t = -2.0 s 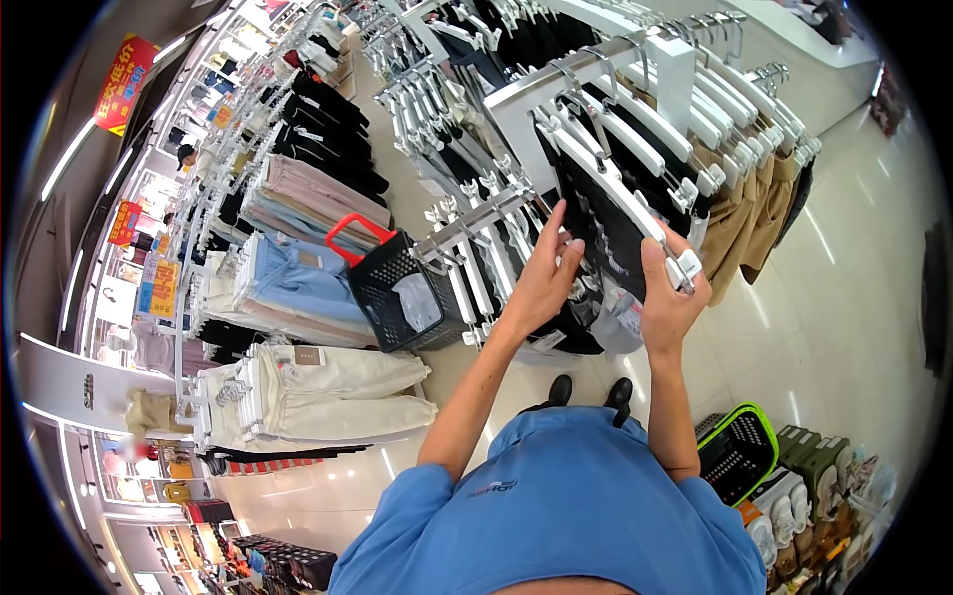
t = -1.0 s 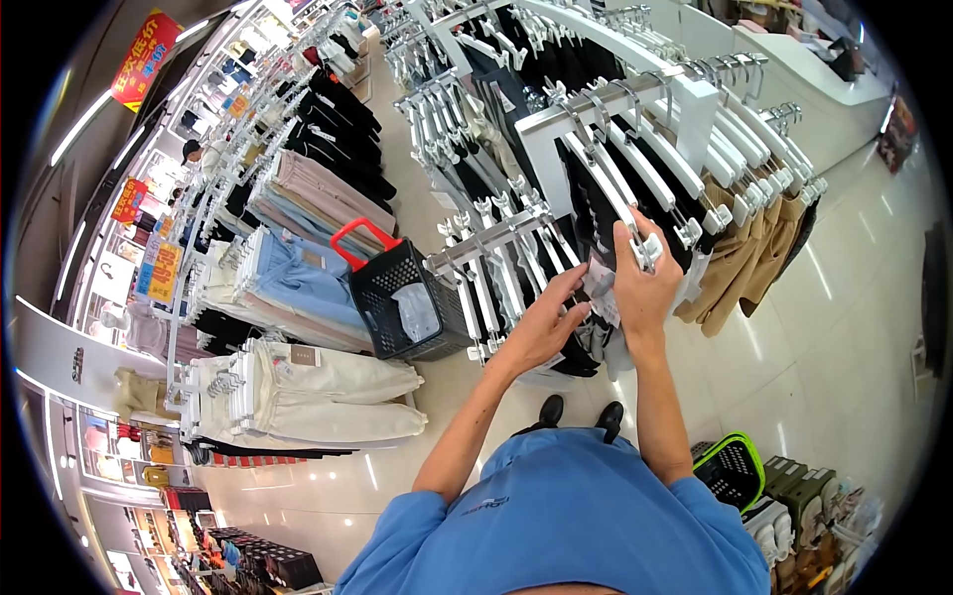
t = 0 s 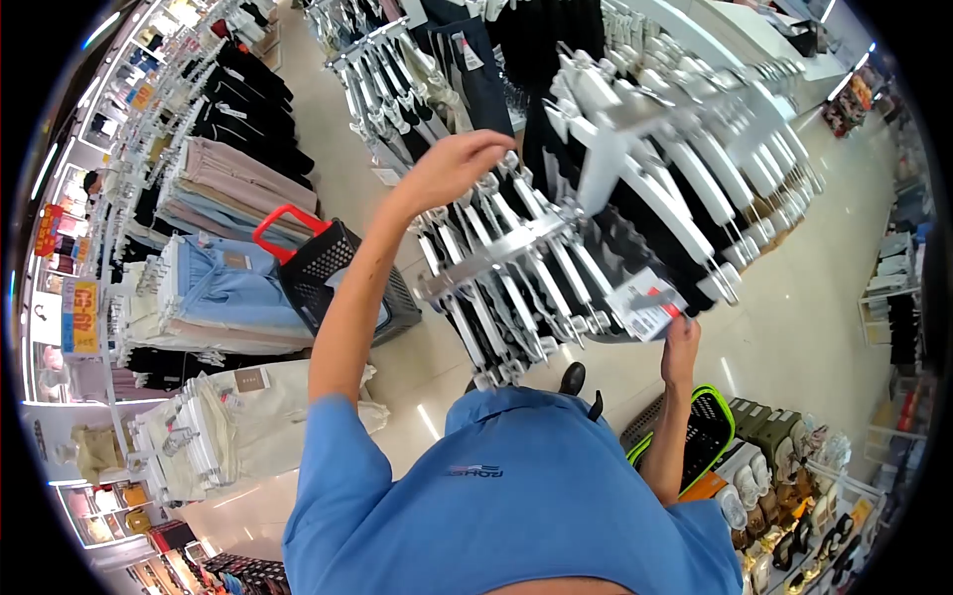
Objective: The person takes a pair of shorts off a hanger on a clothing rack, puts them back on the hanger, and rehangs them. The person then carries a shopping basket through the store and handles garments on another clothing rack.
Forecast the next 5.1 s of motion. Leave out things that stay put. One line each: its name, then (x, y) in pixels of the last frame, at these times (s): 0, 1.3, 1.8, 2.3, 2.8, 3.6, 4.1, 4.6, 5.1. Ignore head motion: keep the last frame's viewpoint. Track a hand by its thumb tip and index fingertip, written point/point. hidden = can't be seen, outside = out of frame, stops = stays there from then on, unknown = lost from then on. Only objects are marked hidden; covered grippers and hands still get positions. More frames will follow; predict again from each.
grey shorts with black waistband on a white clip hanger: (633, 250) (577, 172) (582, 193) (581, 192) (562, 177) stops
left hand: (500, 151)/(510, 143) (532, 146)/(533, 154) (526, 186)/(532, 189) (515, 180)/(529, 176) (480, 183)/(491, 179) (405, 366)/(405, 372) (387, 376)/(395, 374) (372, 407)/(375, 412) (350, 344)/(357, 344)
right hand: (669, 316)/(663, 313) (671, 331)/(679, 331) (668, 334)/(677, 334) (651, 340)/(659, 339) (642, 341)/(651, 339) (614, 371)/(620, 369) (556, 425)/(555, 420) (527, 428)/(533, 427) (456, 355)/(457, 355)

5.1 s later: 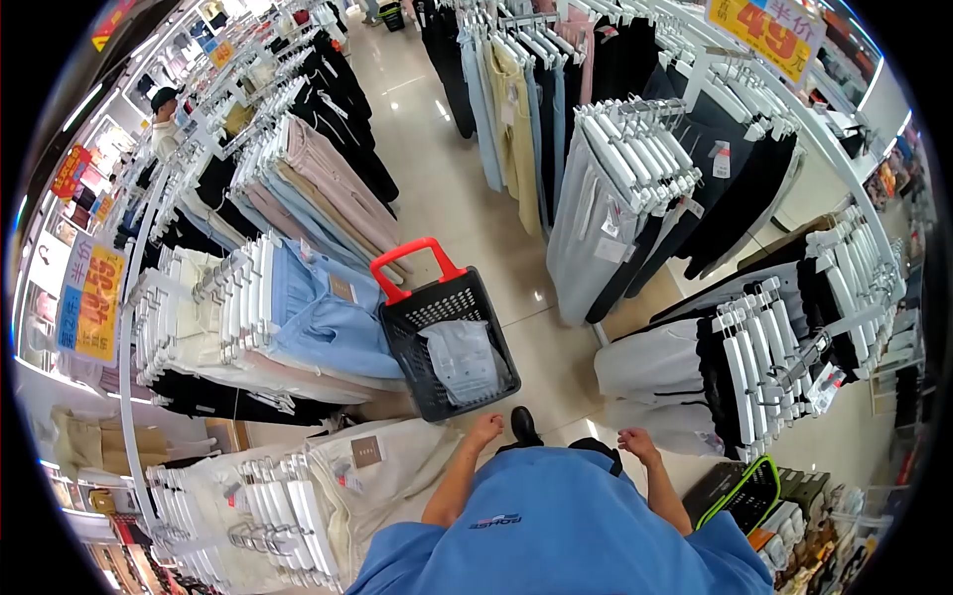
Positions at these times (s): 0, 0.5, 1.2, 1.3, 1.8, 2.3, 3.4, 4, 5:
left hand: (501, 417)/(503, 416) (486, 425)/(489, 430) (520, 348)/(521, 350) (518, 346)/(519, 349) (522, 282)/(526, 287) (513, 257)/(516, 263) (619, 103)/(615, 98) (607, 105)/(603, 108) (517, 211)/(517, 213)
right hand: (621, 433)/(617, 433) (627, 408)/(625, 408) (628, 335)/(625, 332) (631, 330)/(627, 327) (646, 295)/(642, 296) (682, 166)/(696, 161) stops

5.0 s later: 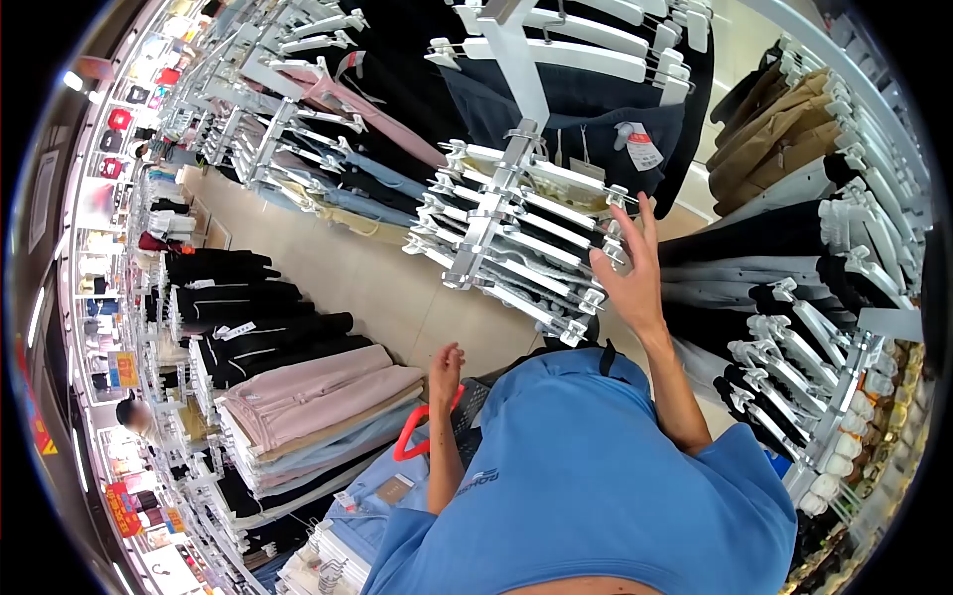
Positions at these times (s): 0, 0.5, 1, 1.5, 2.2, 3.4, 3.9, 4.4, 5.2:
black shopping basket with red handle: (462, 416) (462, 416) (462, 416) (448, 429) (449, 445) (433, 450) (429, 426) (424, 430) (367, 388)
left hand: (455, 351)/(457, 343) (470, 387)/(476, 390) (444, 359)/(453, 360) (442, 386)/(443, 388) (434, 410)/(435, 416) (422, 404)/(426, 412) (378, 429)/(355, 448) (377, 440)/(382, 434) (324, 382)/(330, 382)
right hand: (599, 254)/(613, 209) (594, 252)/(610, 209) (614, 247)/(615, 218) (363, 333)/(361, 325) (350, 319)/(352, 311) (371, 290)/(378, 289) (355, 271)/(361, 272) (374, 250)/(380, 254) (317, 253)/(322, 253)

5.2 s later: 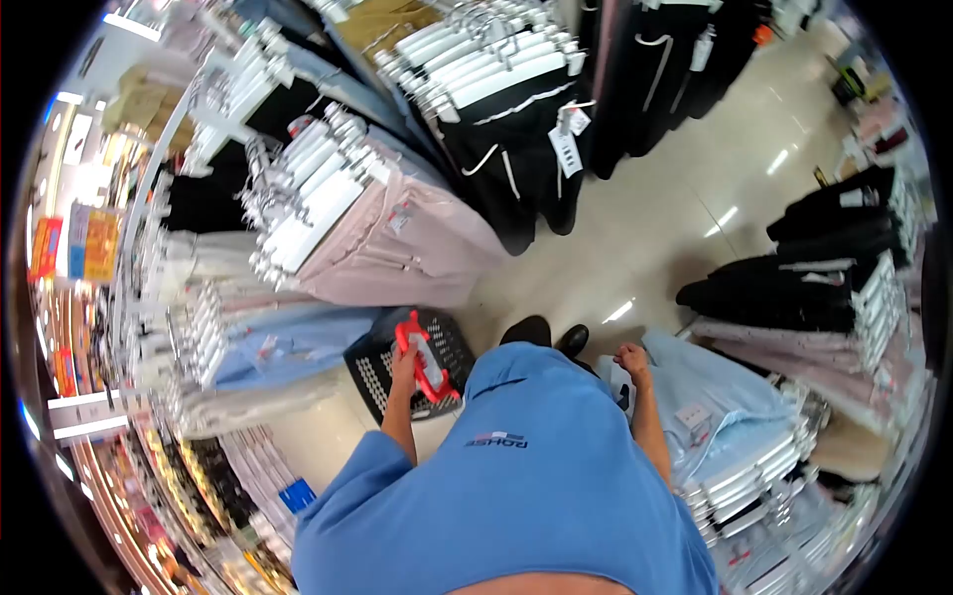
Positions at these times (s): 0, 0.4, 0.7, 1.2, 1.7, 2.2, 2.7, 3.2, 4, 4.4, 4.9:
black shopping basket with red handle: (407, 361) (415, 342) (423, 334) (475, 274) (555, 224) (587, 235) (613, 228) (658, 198) (707, 159) (730, 142) (745, 129)
left hand: (414, 340)/(415, 340) (461, 340)/(461, 337) (482, 314)/(483, 315) (522, 283)/(525, 289) (582, 253)/(585, 259) (634, 208)/(632, 209) (688, 218)/(666, 199) (671, 318)/(670, 318) (654, 269)/(652, 274) (679, 266)/(674, 272) (705, 231)/(697, 237)
right hand: (616, 346)/(614, 348) (642, 307)/(640, 317) (669, 269)/(673, 270) (689, 220)/(685, 226) (699, 177)/(695, 181) (656, 183)/(653, 191) (651, 206)/(649, 211) (673, 175)/(676, 179) (734, 129)/(734, 132) (756, 117)/(754, 117) (771, 102)/(771, 104)

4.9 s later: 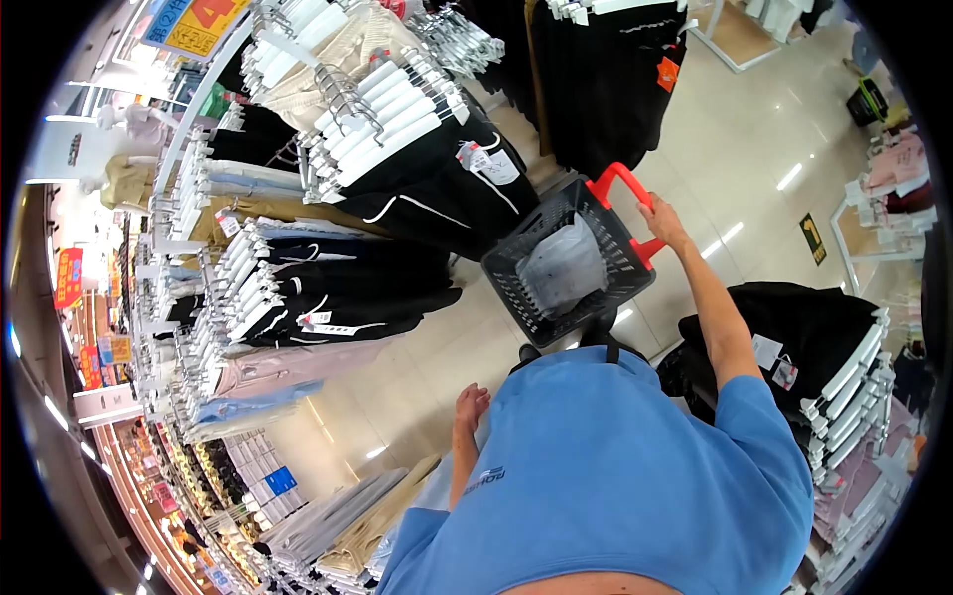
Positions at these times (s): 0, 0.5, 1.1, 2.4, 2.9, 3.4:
black shopping basket with red handle: (566, 260) (584, 244) stops
left hand: (475, 386)/(477, 383) (479, 399)/(482, 397) (477, 409)/(482, 407) (420, 435)/(424, 428) (422, 434)/(426, 431) (400, 442)/(405, 438)
right hand: (638, 203)/(646, 200) (665, 187)/(671, 181) (669, 183)/(680, 179) (455, 332)/(463, 332) (429, 307)/(431, 309) (379, 349)/(383, 342)

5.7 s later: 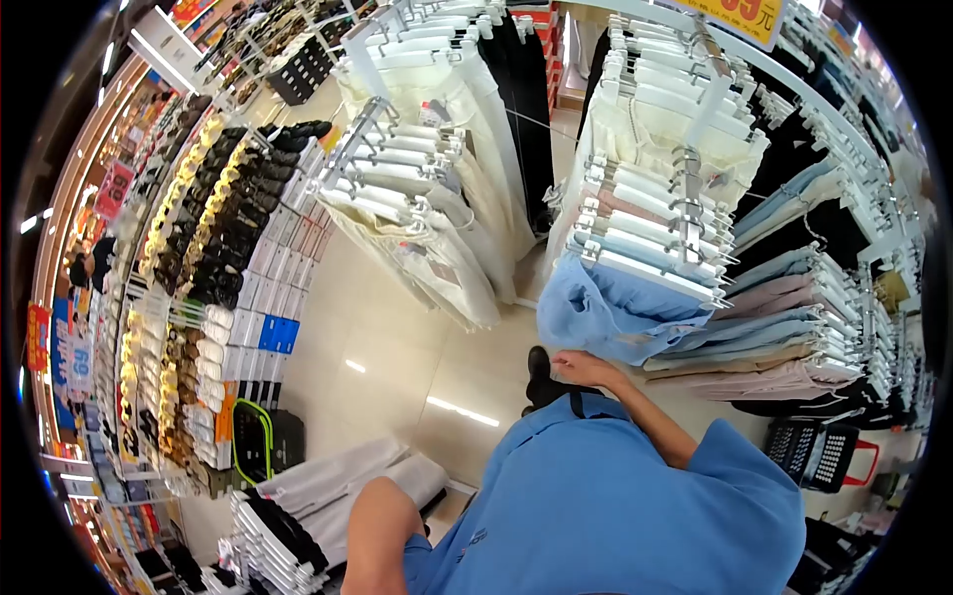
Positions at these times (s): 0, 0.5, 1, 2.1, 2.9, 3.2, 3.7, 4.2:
cream trousers on a white clip hanger: (447, 119) (447, 119) (447, 119) (407, 94) (405, 94) (405, 93) (413, 83) (317, 91)

